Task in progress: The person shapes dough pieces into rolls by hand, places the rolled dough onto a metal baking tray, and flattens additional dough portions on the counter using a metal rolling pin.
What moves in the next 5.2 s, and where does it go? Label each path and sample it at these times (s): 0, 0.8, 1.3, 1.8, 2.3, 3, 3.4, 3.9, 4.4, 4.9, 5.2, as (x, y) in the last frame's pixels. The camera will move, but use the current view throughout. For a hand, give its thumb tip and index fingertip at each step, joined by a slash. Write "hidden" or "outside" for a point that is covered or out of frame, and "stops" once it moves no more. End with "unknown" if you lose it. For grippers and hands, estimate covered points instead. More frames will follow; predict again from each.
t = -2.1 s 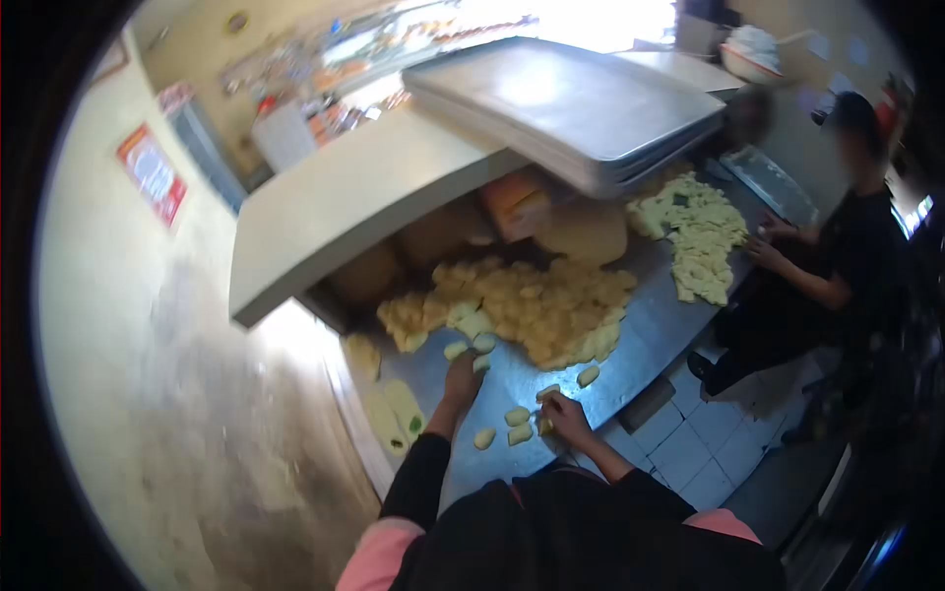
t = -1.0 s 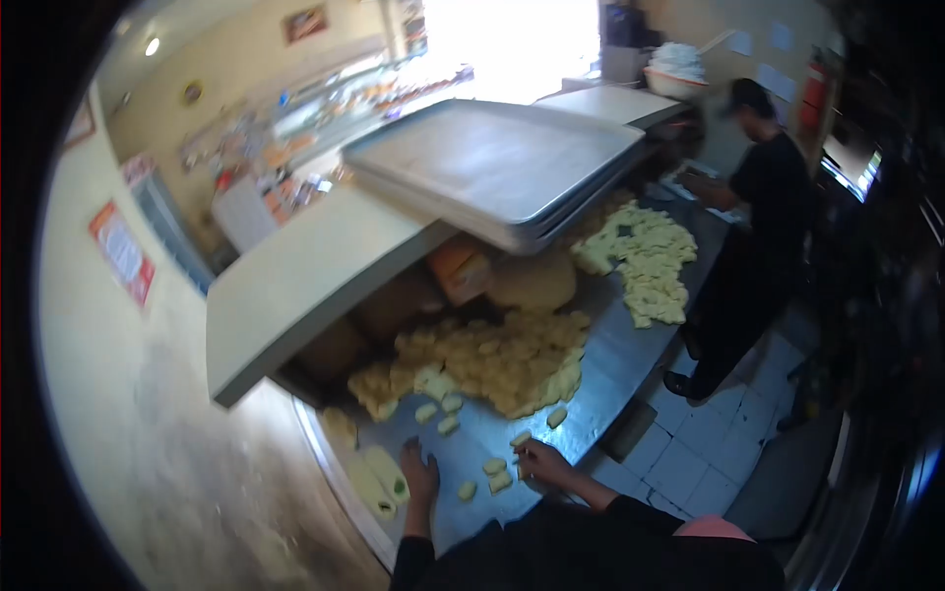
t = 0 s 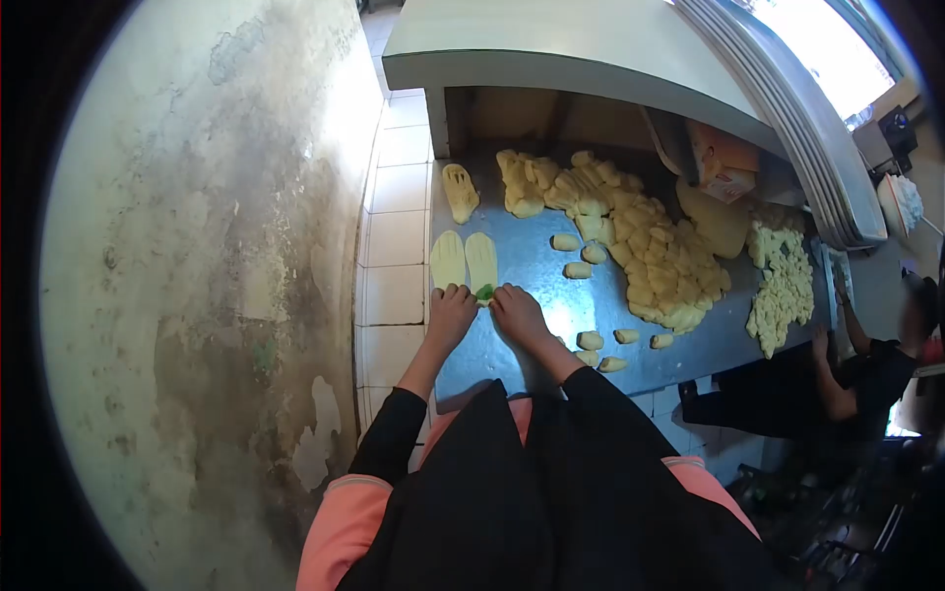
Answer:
dough piece with green filling: (481, 267) (479, 257) (477, 246) (478, 251) (481, 254) (487, 273) (487, 276) (488, 281) (486, 275) (486, 274) (487, 266)
left hand: (477, 308)/(469, 305) (475, 288)/(474, 263) (470, 276)/(472, 265) (474, 278)/(485, 261) (485, 280)/(483, 267) (489, 294)/(485, 291) (488, 311)/(487, 298) (492, 310)/(485, 298) (483, 283)/(475, 283) (500, 320)/(502, 287) (503, 275)/(490, 238)
right hand: (493, 305)/(499, 300) (499, 270)/(498, 265) (479, 279)/(470, 251) (485, 284)/(498, 240) (490, 279)/(497, 254) (499, 293)/(502, 288) (499, 309)/(495, 292) (502, 306)/(500, 297) (501, 283)/(506, 280) (522, 273)/(528, 262) (565, 291)/(566, 280)

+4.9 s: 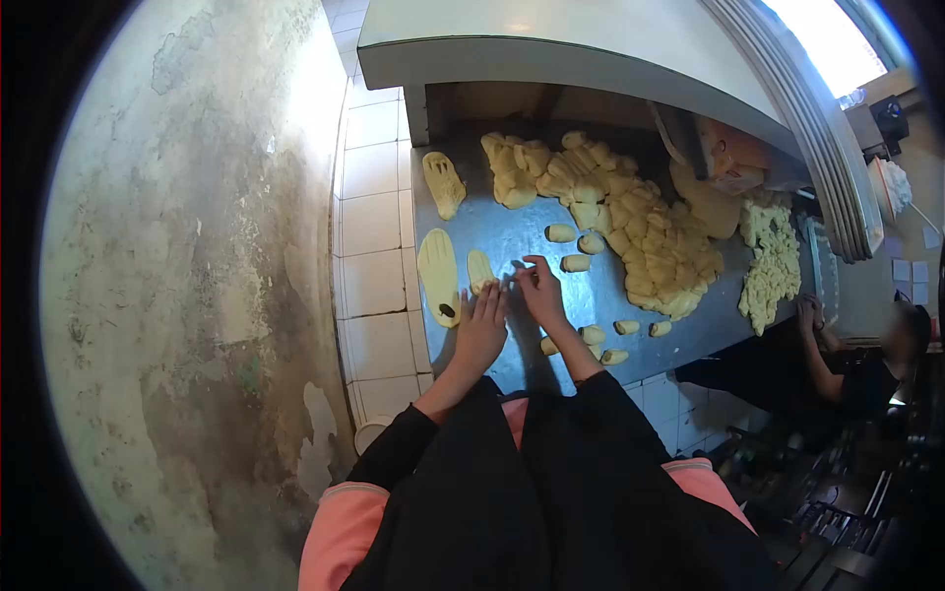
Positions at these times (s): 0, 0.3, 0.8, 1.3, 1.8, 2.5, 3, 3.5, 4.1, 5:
dough piece with green filling: (480, 273) (480, 265) (480, 250) (547, 250) (543, 257) stops
left hand: (500, 323)/(500, 288) (499, 275)/(483, 235) (480, 269)/(480, 242) (544, 260)/(557, 240) (471, 298)/(461, 270) (443, 320)/(438, 315) (430, 298)/(430, 284) (428, 303)/(429, 294) (441, 300)/(444, 276) (447, 322)/(445, 305)
right hand: (520, 272)/(525, 260) (567, 289)/(567, 278) (576, 321)/(575, 311) (613, 337)/(610, 331) (554, 331)/(550, 322) (464, 314)/(472, 310) (464, 297)/(460, 286) (448, 277)/(449, 268) (453, 290)/(461, 235) (463, 325)/(460, 300)

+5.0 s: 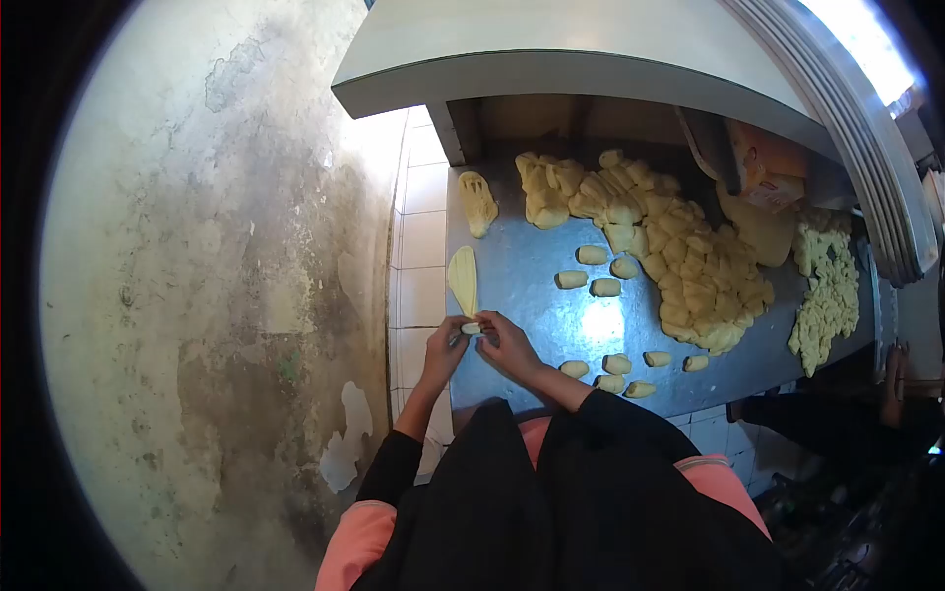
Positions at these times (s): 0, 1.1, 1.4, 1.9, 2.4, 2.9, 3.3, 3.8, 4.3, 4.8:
dough piece with dark filling: (465, 293) (462, 274) (471, 292) (493, 345) (496, 349) (496, 350) (494, 348) (499, 341) (489, 329) (563, 255)
left hand: (467, 336)/(465, 320) (468, 305)/(465, 287) (481, 326)/(476, 312) (502, 372)/(495, 361) (505, 381)/(499, 369) (499, 374)/(491, 371) (485, 353)/(475, 353) (511, 356)/(492, 318) (492, 349)/(489, 319) (552, 263)/(567, 249)
right hand: (479, 340)/(479, 315) (474, 301)/(470, 286) (488, 324)/(486, 311) (507, 369)/(509, 357) (512, 376)/(515, 365) (511, 366)/(514, 359) (503, 348)/(516, 330) (577, 329)/(585, 318) (622, 343)/(623, 339) (631, 342)/(631, 336)

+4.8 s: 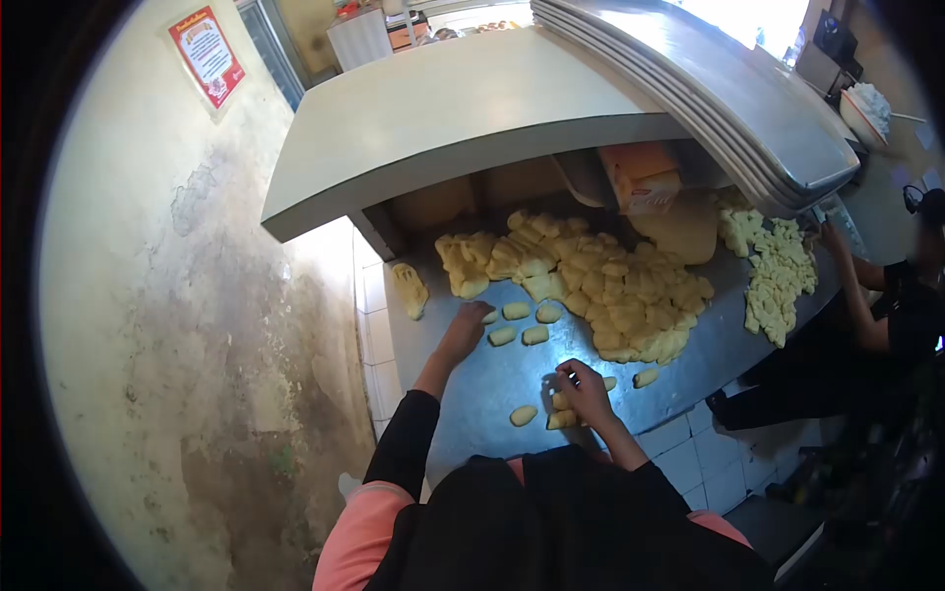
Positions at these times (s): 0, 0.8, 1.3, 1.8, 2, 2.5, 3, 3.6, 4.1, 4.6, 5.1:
dough piece with open slits: (409, 290) (407, 286) (404, 279) (403, 277) (401, 273) (402, 274) (401, 272) (418, 313) stops
left hand: (481, 326)/(491, 310) (409, 316)/(407, 307) (404, 299)/(401, 287) (402, 303)/(405, 291) (400, 293)/(401, 284) (411, 302)/(410, 281) (409, 289)/(411, 279) (420, 325)/(417, 321) (418, 314)/(415, 318) (424, 330)/(420, 323) (409, 315)/(404, 317)
right hand: (560, 375)/(560, 370) (418, 312)/(423, 299) (415, 296)/(414, 283) (414, 281)/(413, 272) (405, 293)/(399, 269) (415, 284)/(416, 251) (416, 290)/(413, 269) (427, 329)/(428, 317) (431, 333)/(424, 318) (429, 325)/(426, 317) (422, 312)/(421, 307)

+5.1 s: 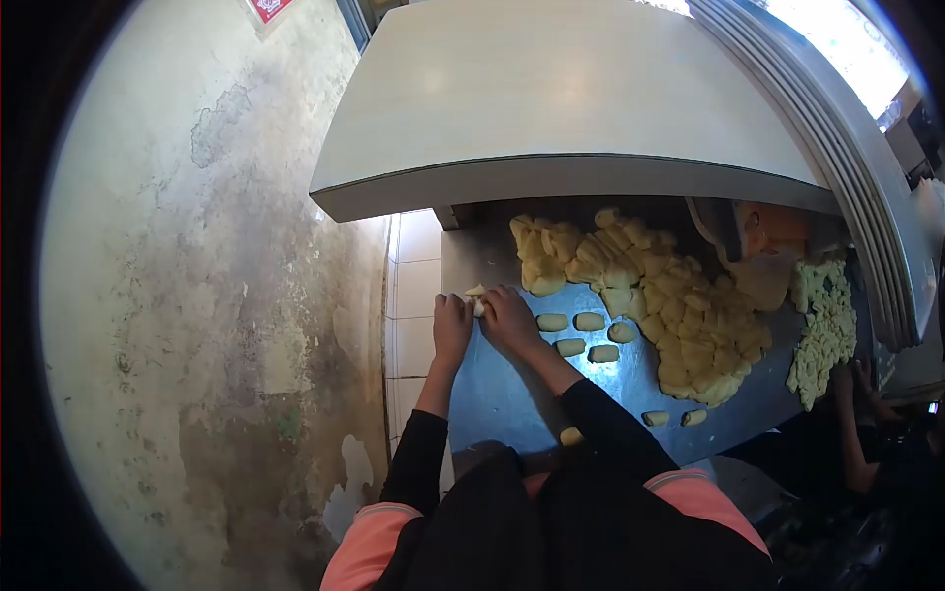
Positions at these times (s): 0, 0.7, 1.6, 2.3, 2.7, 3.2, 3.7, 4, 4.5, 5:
dough piece with open slits: (477, 301) (475, 275) (533, 345) stops
left hand: (469, 303)/(462, 304) (485, 296)/(469, 256) (538, 365)/(539, 345) (534, 378)/(535, 343) (543, 426)/(538, 395) (532, 440)/(526, 413) (593, 417)/(588, 392) (717, 408)/(733, 392) (903, 329)/(909, 317) (916, 304)/(929, 302)
right hand: (487, 305)/(485, 299) (588, 328)/(585, 312) (604, 475)/(599, 464) (543, 526)/(530, 516) outside unknown

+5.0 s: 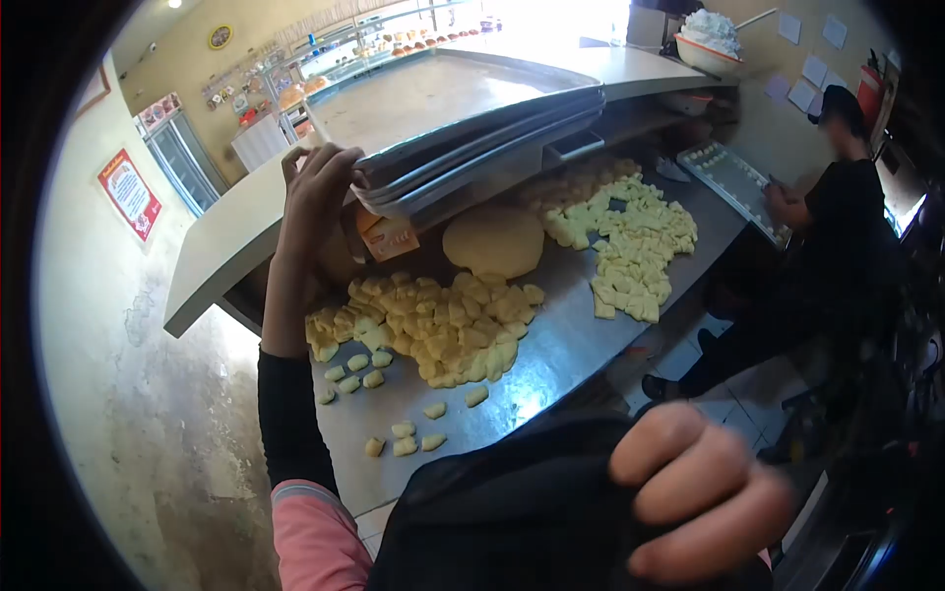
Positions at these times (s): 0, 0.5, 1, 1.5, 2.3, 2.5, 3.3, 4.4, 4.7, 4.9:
metal baking tray: (443, 98) (390, 100) (277, 197) (214, 255) (198, 272) stops
small dough roll: (433, 442) (433, 442) (433, 442) (433, 442) (433, 442) (426, 442) (223, 324) (198, 307) (182, 307) (182, 307)
small dough roll: (375, 446) (375, 446) (375, 446) (375, 446) (375, 446) (379, 445) (368, 449) (329, 453) (265, 427) (195, 351)
left hand: (350, 170)/(357, 152) (234, 175)/(239, 155) (177, 339)/(168, 344) (165, 370)/(159, 368) (338, 447)/(323, 420) (380, 460)/(366, 433) (368, 456)/(361, 442) (320, 461)/(323, 451) (254, 442)/(252, 421) (182, 368)/(181, 339)
right hand: outside (572, 521)/(564, 464) (421, 213)/(372, 243) (236, 283)/(251, 284) (388, 421)/(385, 409) (422, 457)/(414, 443) (216, 347)/(218, 309) (196, 296)/(228, 290) (197, 304)/(205, 276) (219, 307)/(223, 279)

